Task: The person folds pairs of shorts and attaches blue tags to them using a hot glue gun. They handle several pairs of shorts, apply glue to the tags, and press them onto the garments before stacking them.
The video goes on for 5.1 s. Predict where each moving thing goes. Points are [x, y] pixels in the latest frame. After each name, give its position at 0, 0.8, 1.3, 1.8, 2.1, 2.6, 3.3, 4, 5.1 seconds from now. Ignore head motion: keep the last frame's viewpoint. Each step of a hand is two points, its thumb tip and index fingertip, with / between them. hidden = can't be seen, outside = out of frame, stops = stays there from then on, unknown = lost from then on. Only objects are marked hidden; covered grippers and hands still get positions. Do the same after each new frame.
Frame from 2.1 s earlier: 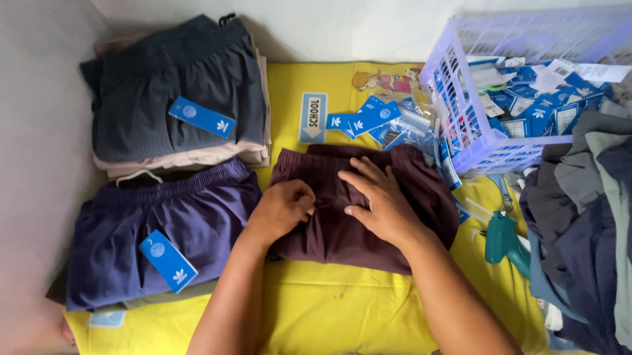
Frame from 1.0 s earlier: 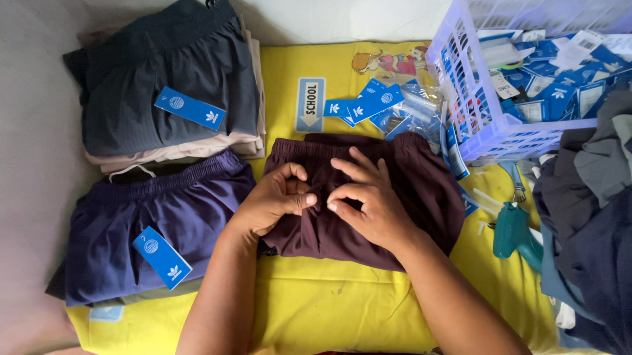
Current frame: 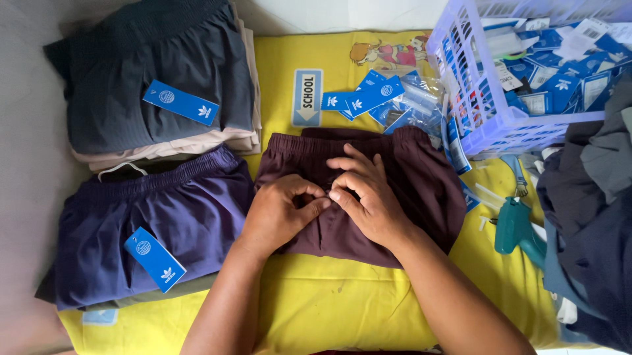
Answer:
blue Adidas hang tag: [375, 96] [375, 96] [375, 96] [364, 99] [373, 99] [361, 210] [346, 217] stops
left hand: [327, 203]/[324, 195] [320, 196]/[320, 199] [331, 196]/[330, 190] [321, 194]/[327, 186] [313, 194]/[319, 195] [317, 186]/[322, 185] [316, 192]/[321, 193] [315, 191]/[322, 191] [320, 197]/[321, 194]
right hand: [331, 192]/[336, 196] [337, 194]/[342, 195] [336, 196]/[341, 195] [377, 96]/[390, 78] [392, 86]/[399, 77] [347, 189]/[340, 167] [334, 201]/[330, 199] [331, 196]/[330, 187] [523, 270]/[515, 214]

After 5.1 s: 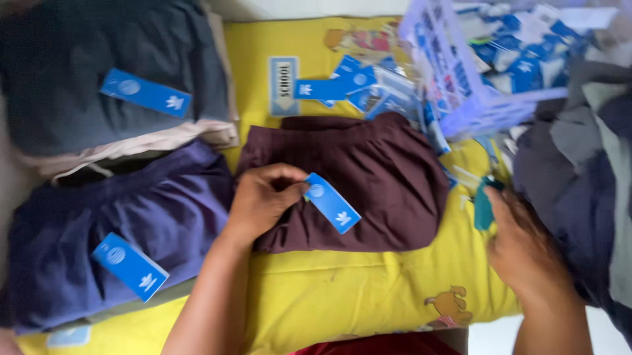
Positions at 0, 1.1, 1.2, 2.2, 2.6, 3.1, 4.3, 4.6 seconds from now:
teal tagging gun: [487, 205] [343, 215] [343, 215] [336, 213] [339, 211] [347, 217] stops
blue Adidas hang tag: [331, 203] [318, 187] [317, 187] [319, 182] [323, 180] [326, 192] [329, 202] [326, 204]
clear plastic fastener strip: [465, 178] [303, 221] [303, 220] [303, 219] [305, 214] [308, 224] [315, 234] [318, 235]
left hand: [306, 185]/[308, 182] [306, 189]/[309, 176] [307, 190]/[309, 176] [312, 186]/[318, 175] [313, 189]/[323, 174] [323, 185]/[328, 178] [327, 207]/[334, 191] [328, 211]/[334, 192]
right hand: [501, 241]/[491, 189] [345, 210]/[338, 188] [345, 210]/[337, 187] [350, 205]/[340, 184] [351, 200]/[342, 183] [343, 209]/[349, 188] [340, 209]/[348, 203] [335, 210]/[345, 202]

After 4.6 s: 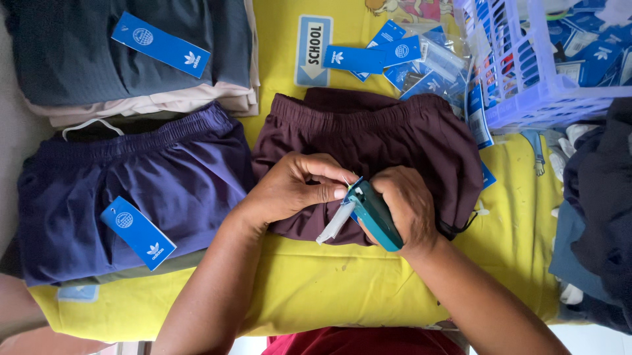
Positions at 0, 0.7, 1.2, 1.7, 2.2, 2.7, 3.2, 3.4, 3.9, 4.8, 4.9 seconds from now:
teal tagging gun: [373, 213] [377, 215] [374, 207] [369, 201] [369, 204] [383, 209] [412, 190] [404, 192] [396, 193] [392, 189] [390, 190]
blue Adidas hang tag: [352, 193] [350, 197] [354, 185] [360, 170] [360, 171] [366, 184] [365, 181] [362, 175] [380, 142] stops
clear plastic fastener strip: [336, 222] [339, 225] [334, 208] [333, 201] [329, 198] [340, 210] [402, 140] [399, 137] [397, 132] [399, 123] [402, 126]
left hand: [350, 200]/[360, 179] [351, 201]/[362, 179] [327, 175]/[331, 159] [373, 229]/[351, 187] [347, 193]/[348, 189] [342, 187]/[349, 174] [351, 185]/[338, 187] [355, 188]/[359, 180] [365, 181]/[366, 166] [363, 174]/[366, 165] [358, 173]/[363, 161]
right hand: [358, 199]/[370, 191] [362, 197]/[371, 194] [363, 191]/[373, 184] [370, 196]/[376, 178] [375, 192]/[375, 178] [367, 200]/[381, 182] [399, 205]/[389, 200] [397, 193]/[379, 196] [407, 174]/[374, 194] [425, 165]/[370, 179] [424, 172]/[368, 184]

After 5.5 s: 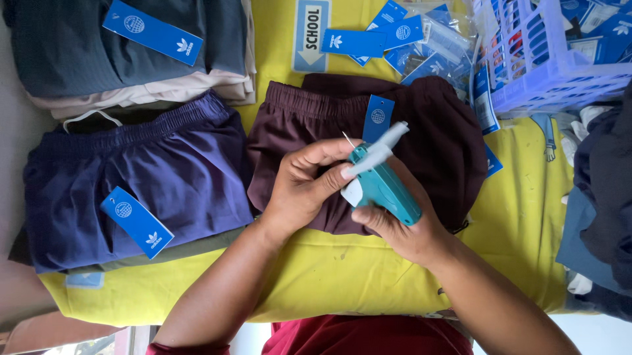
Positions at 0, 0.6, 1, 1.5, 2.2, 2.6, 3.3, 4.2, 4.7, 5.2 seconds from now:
teal tagging gun: [380, 184] [373, 199] [374, 196] [376, 195] [374, 195] [373, 190] stops
clear plastic fastener strip: [378, 149] [408, 158] [414, 153] [412, 148] [425, 140] [453, 124] [441, 131] [427, 136] [418, 139] [436, 132]
left hand: [355, 170]/[357, 142] [376, 180]/[372, 157] [377, 176]/[372, 155] [385, 194]/[374, 151] [382, 189]/[371, 159] [371, 177]/[357, 154] [372, 177]/[348, 155] stops
right hand: [350, 207]/[358, 153] [395, 163]/[394, 153] [398, 153]/[395, 147] [398, 154]/[394, 151] [416, 145]/[411, 143] [447, 130]/[437, 134] [428, 139]/[423, 134] [413, 139]/[409, 137] [404, 143]/[403, 142] [423, 133]/[420, 134]

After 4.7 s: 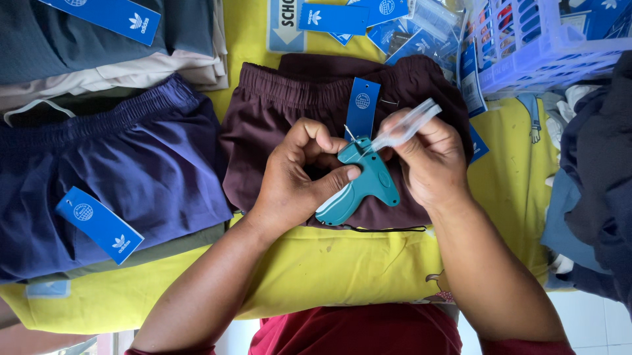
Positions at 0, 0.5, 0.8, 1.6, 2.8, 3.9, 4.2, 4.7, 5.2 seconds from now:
teal tagging gun: [360, 180] [362, 179] [362, 179] [360, 179] [359, 181] [365, 171] [371, 169] [369, 169] [362, 173]
clear plastic fastener strip: [406, 125] [425, 117] [405, 125] [394, 135] [388, 137] [399, 111] [401, 109] [401, 113] [400, 117]
left hand: [360, 172]/[332, 147] [360, 170]/[330, 146] [359, 170]/[331, 147] [358, 169]/[330, 146] [360, 171]/[331, 143] [354, 172]/[332, 112] stops
right hand: [392, 129]/[390, 128] [411, 118]/[408, 119] [392, 127]/[389, 127] [382, 136]/[382, 129] [375, 137]/[373, 133] [388, 116]/[383, 114] [390, 114]/[385, 113] [390, 116]/[384, 115] [386, 124]/[381, 112]

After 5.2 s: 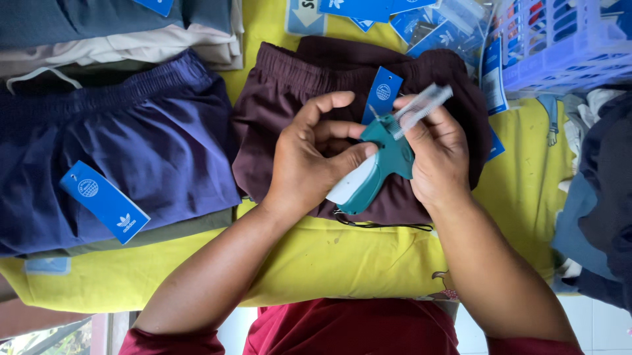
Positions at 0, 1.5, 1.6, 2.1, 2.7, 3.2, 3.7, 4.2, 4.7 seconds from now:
teal tagging gun: [377, 164] [417, 126] [415, 129] [403, 124] [372, 160] [367, 161] [376, 158] [373, 162] [369, 157]
blue Adidas hang tag: [381, 97] [381, 97] [381, 97] [381, 97] [339, 166] [334, 169] [339, 170] [337, 172] [336, 166]
clear plastic fastener strip: [421, 108] [447, 58] [435, 60] [408, 56] [360, 103] [354, 103] [362, 97] [359, 104] [357, 98]
left hand: [375, 150]/[350, 101] [340, 163]/[317, 149] [331, 154]/[316, 149] [310, 133]/[319, 138] [317, 139]/[329, 130] [323, 154]/[332, 130] [318, 154]/[324, 133] [313, 140]/[325, 131] [320, 149]/[328, 128]
right hand: [406, 115]/[400, 102] [429, 114]/[421, 95] [422, 118]/[419, 100] [402, 115]/[401, 90] [376, 156]/[365, 129] [369, 155]/[359, 129] [377, 146]/[369, 124] [375, 154]/[362, 130] [371, 150]/[363, 124]

